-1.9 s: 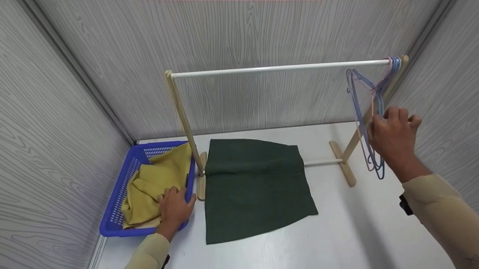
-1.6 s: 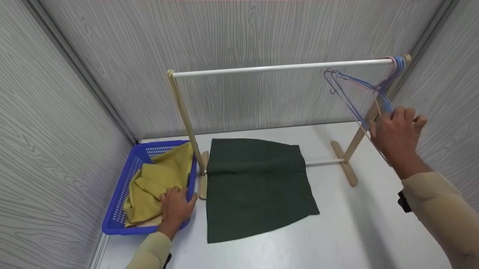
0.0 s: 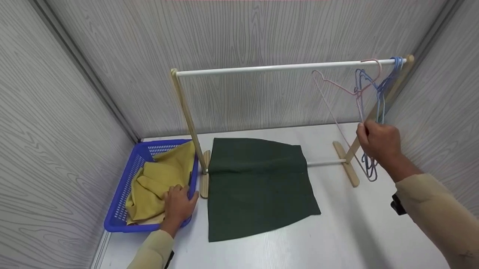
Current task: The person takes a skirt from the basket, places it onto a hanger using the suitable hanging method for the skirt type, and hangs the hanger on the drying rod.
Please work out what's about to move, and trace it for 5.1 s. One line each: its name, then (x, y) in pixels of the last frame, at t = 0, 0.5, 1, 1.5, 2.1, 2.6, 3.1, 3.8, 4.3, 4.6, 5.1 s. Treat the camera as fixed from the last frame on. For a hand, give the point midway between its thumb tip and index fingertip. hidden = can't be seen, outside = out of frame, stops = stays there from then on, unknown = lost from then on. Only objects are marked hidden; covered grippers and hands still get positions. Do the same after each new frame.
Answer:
pink hanger: (350, 112) (338, 136) (330, 156) (321, 173) (320, 172) (318, 173) (318, 173) (316, 172) (321, 171) (320, 168) (313, 166)
dark green skirt: (259, 188) (259, 188) (259, 188) (259, 188) (259, 188) (259, 188) (258, 188) (257, 189) (253, 187) (252, 186) (246, 184)
left hand: (191, 186) (191, 187) (191, 187) (191, 188) (205, 180) (258, 190) (294, 207) (287, 204) (286, 199) (282, 192) (273, 179)
right hand: (361, 128) (348, 148) (336, 165) (326, 183) (322, 184) (320, 185) (322, 186) (319, 183) (324, 179) (322, 177) (314, 173)

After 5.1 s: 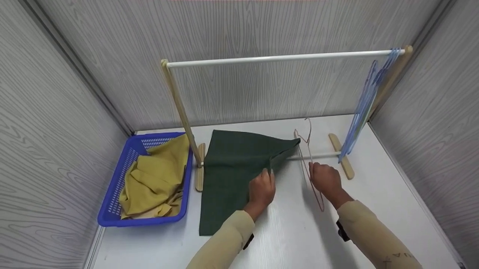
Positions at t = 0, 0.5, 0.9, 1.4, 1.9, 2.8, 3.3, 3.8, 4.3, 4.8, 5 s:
pink hanger: (308, 159) (303, 161) (302, 159) (292, 160) (292, 161) (279, 172) (276, 175) (276, 178) stops
dark green skirt: (241, 178) (245, 178) (248, 178) (249, 178) (250, 179) stops
left hand: (268, 173) (275, 183) (284, 193) (284, 194) (290, 195) (271, 197) (259, 160) (264, 155) (270, 159) stops
right hand: (310, 166) (302, 167) (299, 169) (291, 169) (289, 171) (279, 183) (276, 187) (274, 191) (283, 190) (292, 187) (291, 187)

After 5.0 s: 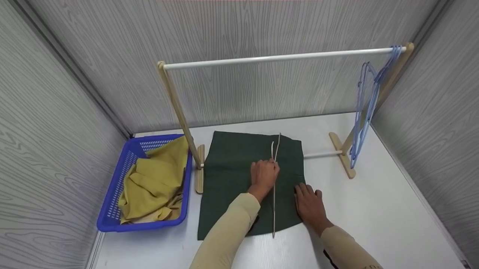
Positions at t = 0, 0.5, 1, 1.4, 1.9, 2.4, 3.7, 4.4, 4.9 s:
pink hanger: (275, 180) (262, 180) (250, 179) (251, 179) (256, 175) (257, 172) (298, 116) (341, 95) (371, 91)
dark green skirt: (251, 182) (251, 182) (251, 182) (251, 182) (256, 183) (257, 181) (284, 136) (317, 125) (344, 119)
left hand: (271, 161) (259, 161) (246, 160) (247, 163) (251, 156) (251, 148) (184, 186) (178, 193) (178, 194)
right hand: (292, 187) (291, 188) (291, 188) (290, 189) (258, 190) (255, 189) (298, 137) (337, 119) (364, 113)

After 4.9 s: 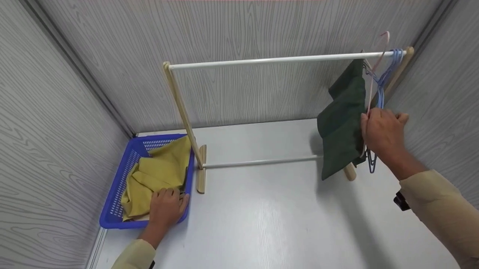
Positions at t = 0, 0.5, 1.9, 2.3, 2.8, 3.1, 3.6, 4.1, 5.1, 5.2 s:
pink hanger: (370, 93) (370, 102) stops
dark green skirt: (344, 120) (339, 129) stops
mustard yellow skirt: (156, 176) (156, 176) (157, 175) (157, 172) (163, 169) (163, 169) (178, 170) (196, 171) (253, 202) (256, 205)
left hand: (179, 192) (178, 192) (166, 175) (164, 165) (164, 155) (166, 155) (192, 144) (218, 143) (244, 165) (241, 166)
right hand: (364, 114) (367, 124) (363, 127) (345, 132) (329, 135) (327, 138) (308, 140) (277, 152) (273, 177) (278, 184)

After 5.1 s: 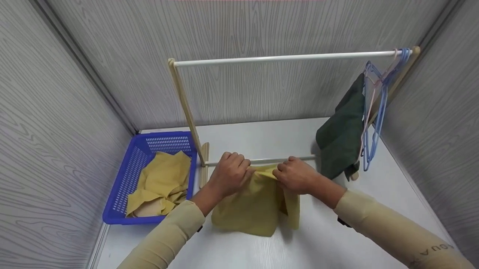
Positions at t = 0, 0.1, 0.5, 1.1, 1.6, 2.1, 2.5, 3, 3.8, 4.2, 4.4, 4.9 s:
mustard yellow skirt: (256, 200) (259, 202) (266, 206) (266, 206) (266, 207) (267, 208) (268, 205) (265, 203) (266, 203) (267, 203) (265, 203) (257, 196)
left hand: (247, 163) (244, 163) (232, 164) (231, 190) (235, 181) (240, 170) (248, 161) (231, 160) (251, 171) (260, 170) (254, 163) (231, 146)
right hand: (276, 175) (280, 182) (291, 205) (292, 219) (280, 212) (271, 189) (257, 175) (264, 173) (256, 164) (255, 167) (260, 167) (272, 156)

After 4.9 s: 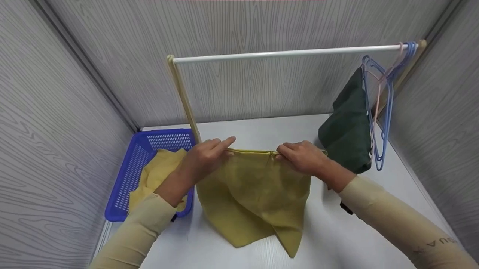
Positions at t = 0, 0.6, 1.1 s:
left hand: (231, 144) (249, 155) (234, 157)
right hand: (273, 154) (264, 154) (285, 151)

